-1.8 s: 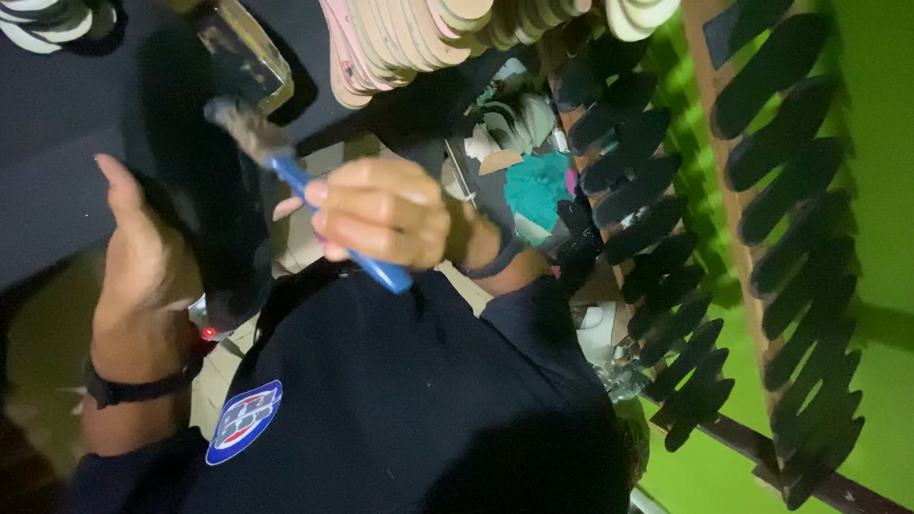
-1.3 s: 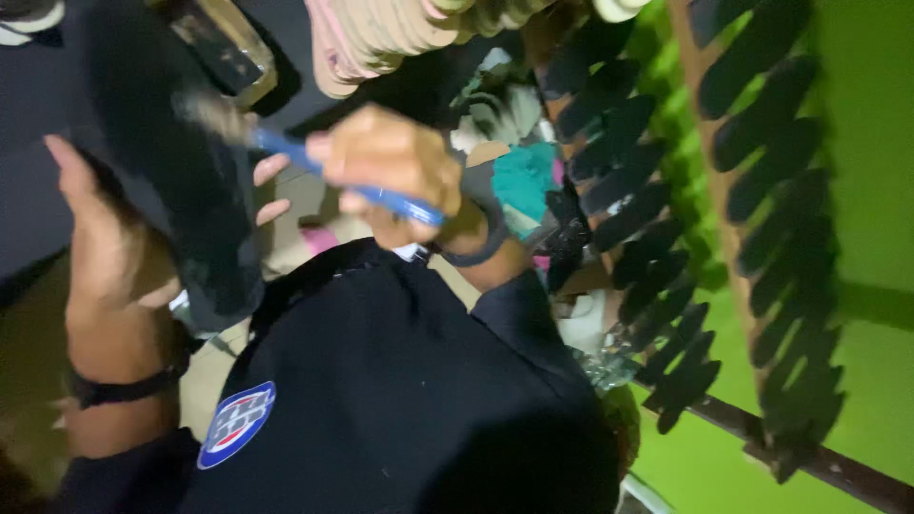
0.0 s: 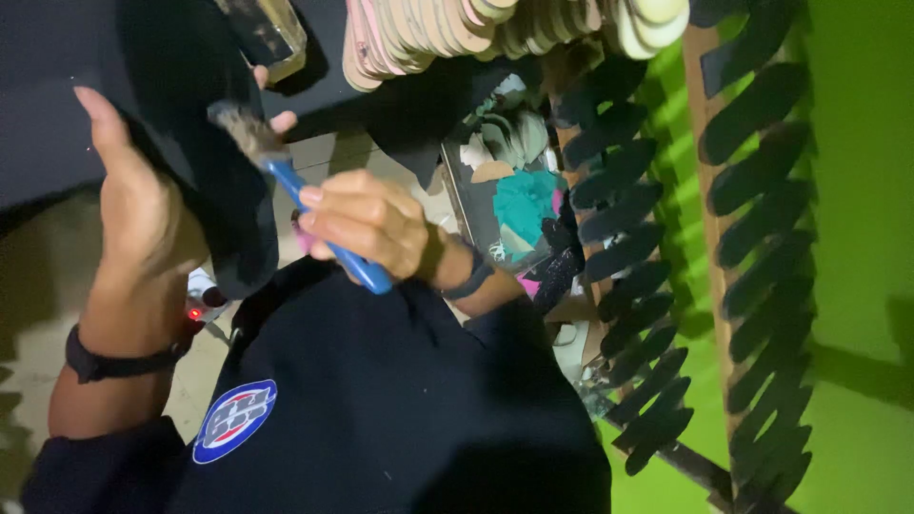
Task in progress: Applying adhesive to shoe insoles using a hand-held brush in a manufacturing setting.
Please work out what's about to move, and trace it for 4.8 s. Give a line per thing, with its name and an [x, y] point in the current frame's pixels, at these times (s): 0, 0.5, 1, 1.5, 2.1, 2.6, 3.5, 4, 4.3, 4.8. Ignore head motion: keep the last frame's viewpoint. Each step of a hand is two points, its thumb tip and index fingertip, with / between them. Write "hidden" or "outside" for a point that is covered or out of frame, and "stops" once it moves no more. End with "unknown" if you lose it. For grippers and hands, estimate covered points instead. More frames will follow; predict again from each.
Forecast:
blue-handled glue brush: [297, 193] [334, 143] [316, 227] [308, 166] [292, 159] [301, 204] [272, 195] [288, 168] [285, 265] [274, 260]
black insole: [197, 136] [217, 145] [202, 153] [216, 129] [167, 131] [172, 135] [201, 142] [213, 149] [199, 153] [201, 153]
left hand: [77, 104]/[232, 70] [104, 114]/[256, 94] [64, 106]/[223, 69] [133, 82]/[235, 71] [68, 71]/[192, 37] [70, 85]/[174, 30] [113, 90]/[210, 63] [132, 103]/[227, 97] [106, 112]/[192, 81] [113, 122]/[202, 89]
right hand: [301, 240]/[314, 217] [345, 204]/[356, 168] [323, 257]/[327, 233] [323, 210]/[330, 177] [326, 220]/[327, 171] [335, 248]/[335, 205] [304, 250]/[307, 214] [316, 211]/[315, 183] [303, 310]/[295, 279] [294, 309]/[291, 277]

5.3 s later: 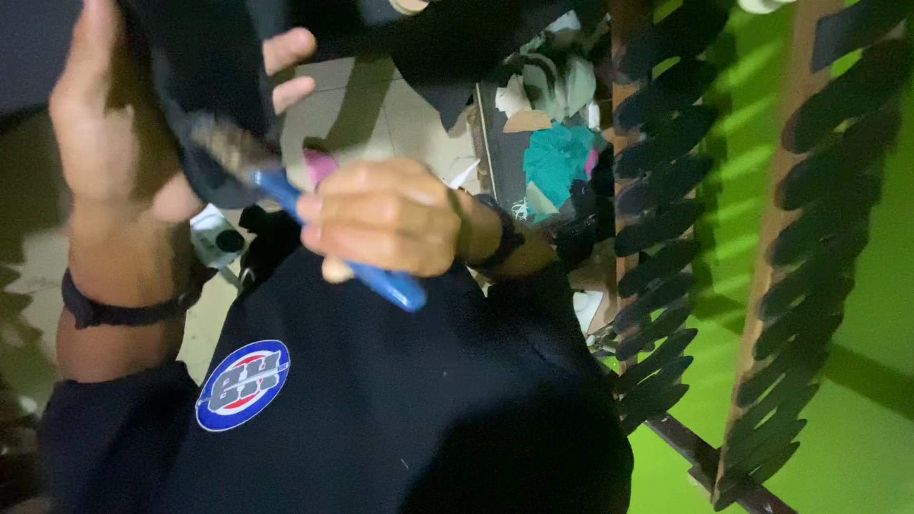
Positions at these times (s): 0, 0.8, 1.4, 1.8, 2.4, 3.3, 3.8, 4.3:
blue-handled glue brush: [304, 210] [363, 188] [354, 203] [325, 204] [355, 200] [331, 158] [325, 129] [336, 118]
black insole: [207, 79] [196, 92] [179, 77] [194, 78] [214, 77] [255, 94] [255, 94] [229, 96]
left hand: [85, 22]/[203, 6] [45, 30]/[170, 22] [37, 25]/[156, 15] [56, 36]/[173, 3] [92, 24]/[207, 15] [165, 76]/[287, 79] [164, 48]/[267, 30] [153, 35]/[261, 14]
right hand: [323, 262]/[326, 222] [373, 230]/[375, 196] [393, 244]/[375, 217] [358, 251]/[354, 211] [377, 233]/[371, 205] [357, 230]/[357, 179] [356, 200]/[361, 158] [363, 173]/[364, 130]

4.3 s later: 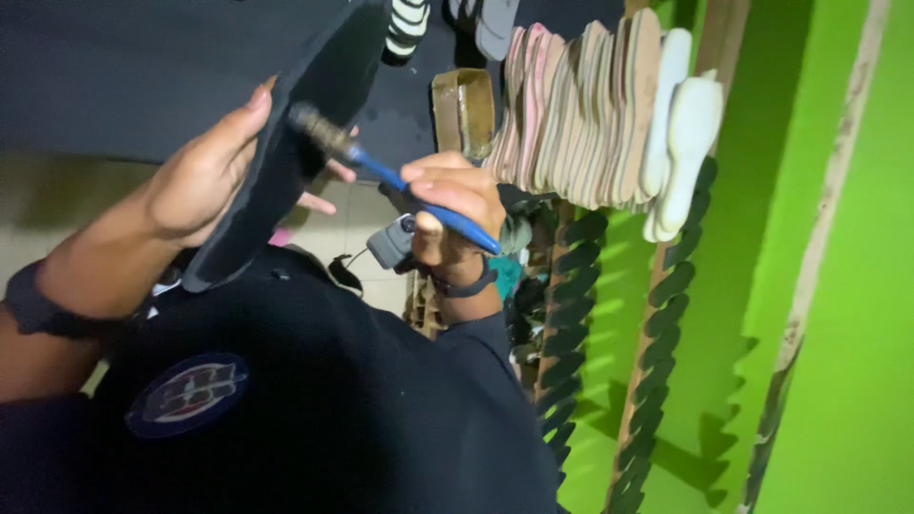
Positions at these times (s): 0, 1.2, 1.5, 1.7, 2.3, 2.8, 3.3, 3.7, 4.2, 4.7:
blue-handled glue brush: [394, 177] [403, 225] [449, 174] [414, 212] [406, 214] [408, 210] [398, 230] [362, 265] [340, 262] [413, 200]
black insole: [293, 143] [307, 174] [321, 176] [315, 176] [326, 169] [295, 173] [333, 174] [328, 168] [291, 162] [297, 158]
left hand: [257, 87]/[338, 96] [275, 124]/[348, 157] [287, 133]/[358, 167] [282, 129]/[349, 170] [296, 108]/[366, 140] [235, 115]/[333, 138] [298, 123]/[359, 132] [295, 125]/[353, 123] [233, 115]/[313, 110] [234, 111]/[321, 104]
right hand: [406, 219]/[410, 190] [409, 248]/[417, 228] [455, 206]/[467, 182] [415, 236]/[427, 214] [408, 248]/[416, 230] [402, 241]/[415, 223] [399, 258]/[403, 235] [363, 297]/[367, 269] [336, 305]/[344, 276] [425, 230]/[421, 208]

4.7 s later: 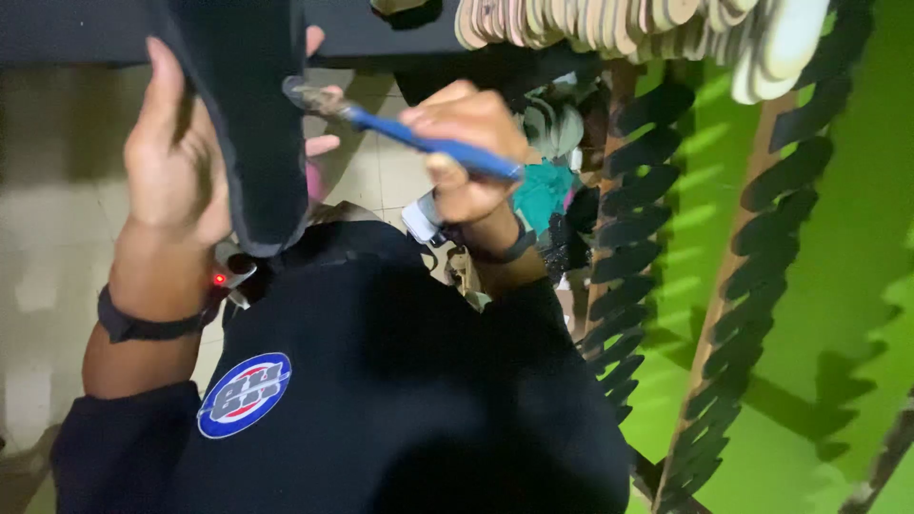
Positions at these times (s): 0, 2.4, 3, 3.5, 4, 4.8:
blue-handled glue brush: [400, 131] hidden hidden hidden hidden outside
black insole: [250, 100] [650, 189] [650, 167] hidden hidden outside
left hand: [135, 55]/[266, 15] [742, 87]/[783, 115] [632, 73]/[665, 108] unknown
right hand: [421, 170]/[415, 140] [518, 276]/[571, 262] [643, 221]/[706, 217] unknown

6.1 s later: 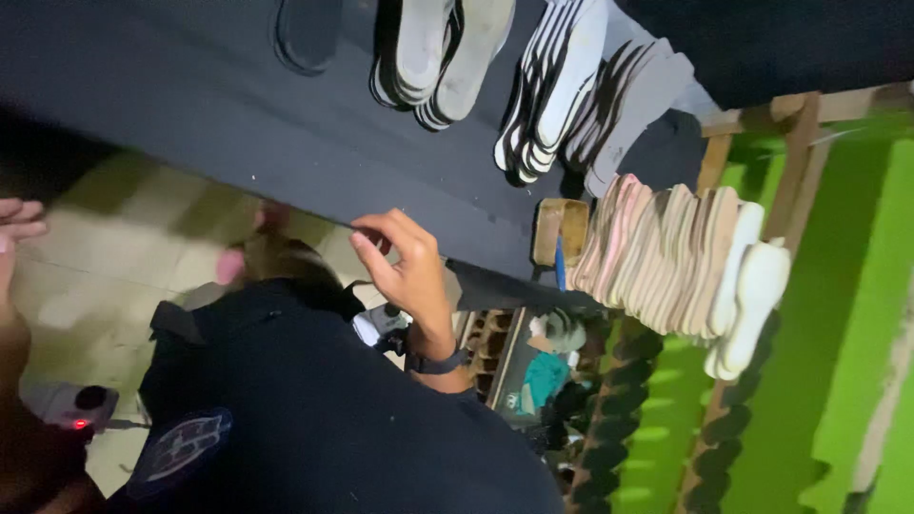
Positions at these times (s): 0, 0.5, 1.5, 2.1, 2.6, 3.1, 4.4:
blue-handled glue brush: [560, 257] [560, 257] [560, 257] [560, 257] [560, 257] [560, 257] [577, 201]
black insole: [308, 29] [308, 29] [369, 51] [336, 48] [413, 107] [412, 107] [436, 158]
right hand: [360, 237]/[362, 225] [337, 134]/[343, 123] [344, 122]/[383, 129] [360, 105]/[378, 108] [426, 203]/[437, 199] [458, 221]/[464, 210] [601, 224]/[601, 211]

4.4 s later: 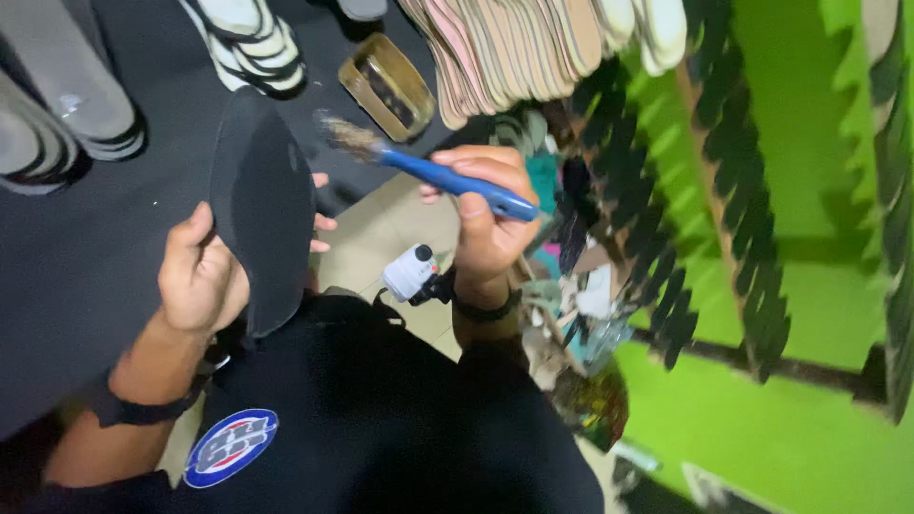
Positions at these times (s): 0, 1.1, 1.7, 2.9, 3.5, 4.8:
blue-handled glue brush: [426, 170] [330, 290] [324, 230] [334, 296] [339, 233] [315, 295]
black insole: [264, 207] [241, 185] [253, 192] [219, 200] [233, 205] [223, 205]
left hand: [203, 204]/[299, 179] [149, 178]/[275, 146] [186, 186]/[281, 144] [111, 190]/[257, 153] [131, 197]/[259, 176] [170, 184]/[230, 144]
right hand: [468, 187]/[462, 161] [356, 332]/[354, 309] [331, 277]/[348, 254] [353, 329]/[354, 310] [345, 281]/[350, 262] [330, 325]/[332, 305]

